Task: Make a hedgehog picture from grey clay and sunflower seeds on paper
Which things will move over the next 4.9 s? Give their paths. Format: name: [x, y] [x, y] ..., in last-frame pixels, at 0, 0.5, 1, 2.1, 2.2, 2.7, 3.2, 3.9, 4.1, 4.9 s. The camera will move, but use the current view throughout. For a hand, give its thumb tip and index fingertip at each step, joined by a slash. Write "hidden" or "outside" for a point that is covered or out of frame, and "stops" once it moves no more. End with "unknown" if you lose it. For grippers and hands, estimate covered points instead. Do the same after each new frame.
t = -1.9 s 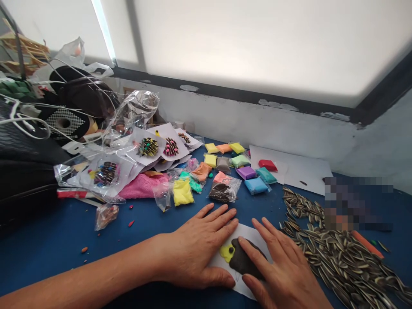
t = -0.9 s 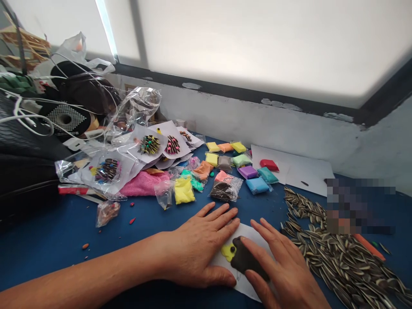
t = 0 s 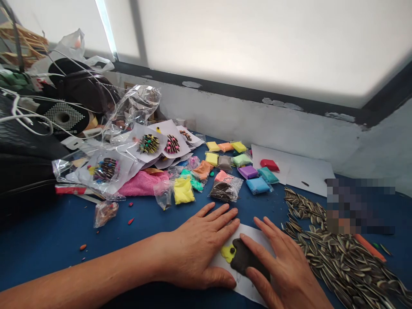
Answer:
right hand: [249, 264]/[243, 236] [258, 265]/[252, 237] [260, 275]/[255, 240] [243, 274]/[237, 244] [249, 273]/[243, 239] [266, 272]/[256, 242] [261, 273]/[252, 240] [258, 272]/[249, 240] [272, 276]/[263, 241] [265, 285]/[255, 247]

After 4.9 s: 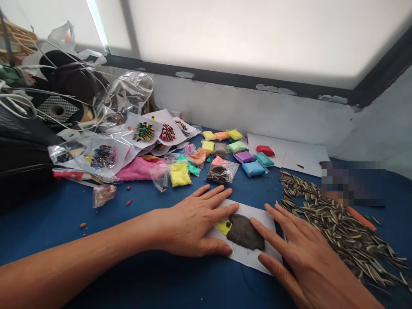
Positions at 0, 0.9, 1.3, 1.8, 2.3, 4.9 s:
left hand: [233, 256]/[240, 206] [233, 257]/[239, 205] [233, 254]/[236, 200] [233, 255]/[235, 200] [232, 255]/[236, 199] [229, 198]/[227, 201]
right hand: [261, 251]/[251, 219] [265, 244]/[260, 211] [258, 255]/[252, 220] [253, 262]/[242, 225] [250, 266]/[237, 232] [290, 243]/[262, 219]

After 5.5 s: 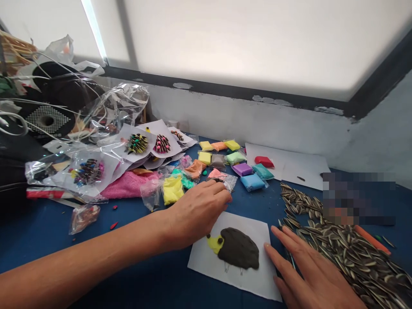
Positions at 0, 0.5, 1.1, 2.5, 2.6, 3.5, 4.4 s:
left hand: [224, 207]/[228, 209] [232, 287]/[241, 219] [234, 287]/[245, 223] [231, 289]/[245, 223] [231, 290]/[247, 223] [236, 288]/[246, 223] [235, 286]/[244, 220]
right hand: [276, 272]/[262, 240] [270, 284]/[260, 252] [266, 286]/[258, 249] [251, 268]/[245, 236] [251, 267]/[246, 233] [254, 261]/[244, 230] [252, 292]/[241, 248]

